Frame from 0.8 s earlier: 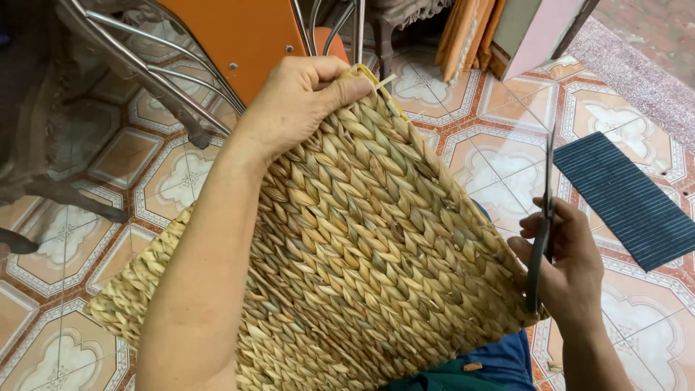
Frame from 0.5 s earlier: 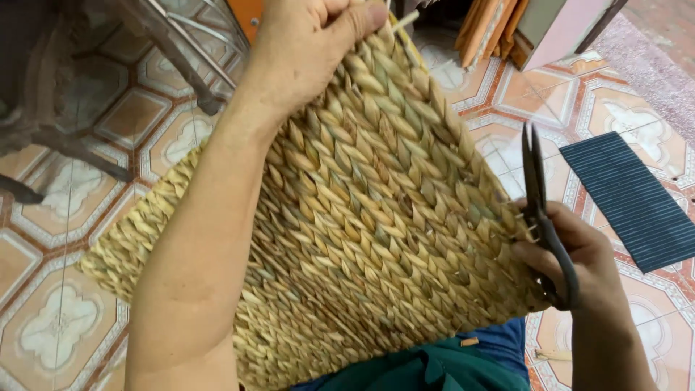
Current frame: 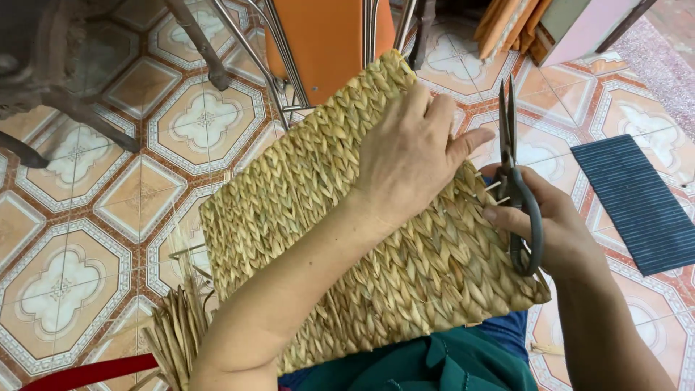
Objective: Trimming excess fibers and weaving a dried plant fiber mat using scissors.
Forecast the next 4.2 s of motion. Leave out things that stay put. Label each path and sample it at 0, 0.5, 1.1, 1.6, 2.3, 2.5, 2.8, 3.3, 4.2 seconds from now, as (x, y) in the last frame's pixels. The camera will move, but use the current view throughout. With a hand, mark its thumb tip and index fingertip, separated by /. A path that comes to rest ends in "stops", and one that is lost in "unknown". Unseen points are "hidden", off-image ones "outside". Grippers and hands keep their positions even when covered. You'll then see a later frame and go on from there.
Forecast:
woven plant fiber mat: (364, 234) (356, 222) (332, 245) (314, 255) (137, 152) (100, 145) (105, 107) (233, 109) (358, 210)
black scissors: (513, 179) (558, 171) (638, 201) (634, 162) (457, 223) (481, 214) (518, 200) (517, 181) (566, 140)
small dark wooden stool: hidden hidden hidden hidden (397, 240) (413, 228) (441, 200) (447, 202) (468, 174)
left hand: (495, 146)/(457, 115) (525, 351)/(513, 251) (480, 320)/(491, 275) (434, 334)/(442, 307) outside outside outside outside (246, 205)/(249, 192)
right hand: (489, 210)/(487, 176) (518, 198)/(511, 169) (592, 194)/(600, 180) (584, 142)/(611, 134) (443, 219)/(456, 215) (466, 211)/(478, 208) (521, 197)/(510, 190) (516, 183)/(519, 181) (557, 145)/(558, 145)

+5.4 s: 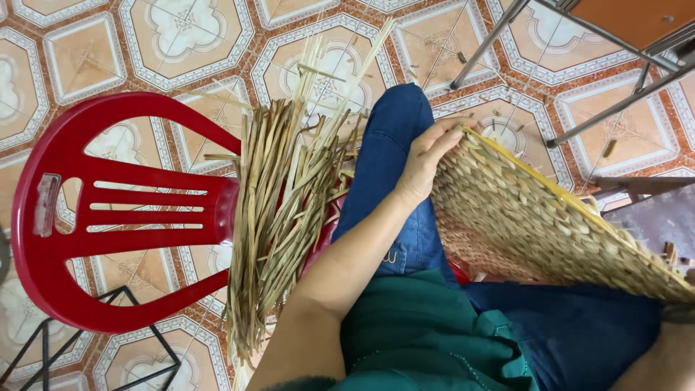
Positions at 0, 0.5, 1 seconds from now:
left hand: (458, 130)/(472, 121) (364, 125)/(363, 112) (253, 154)/(247, 155)

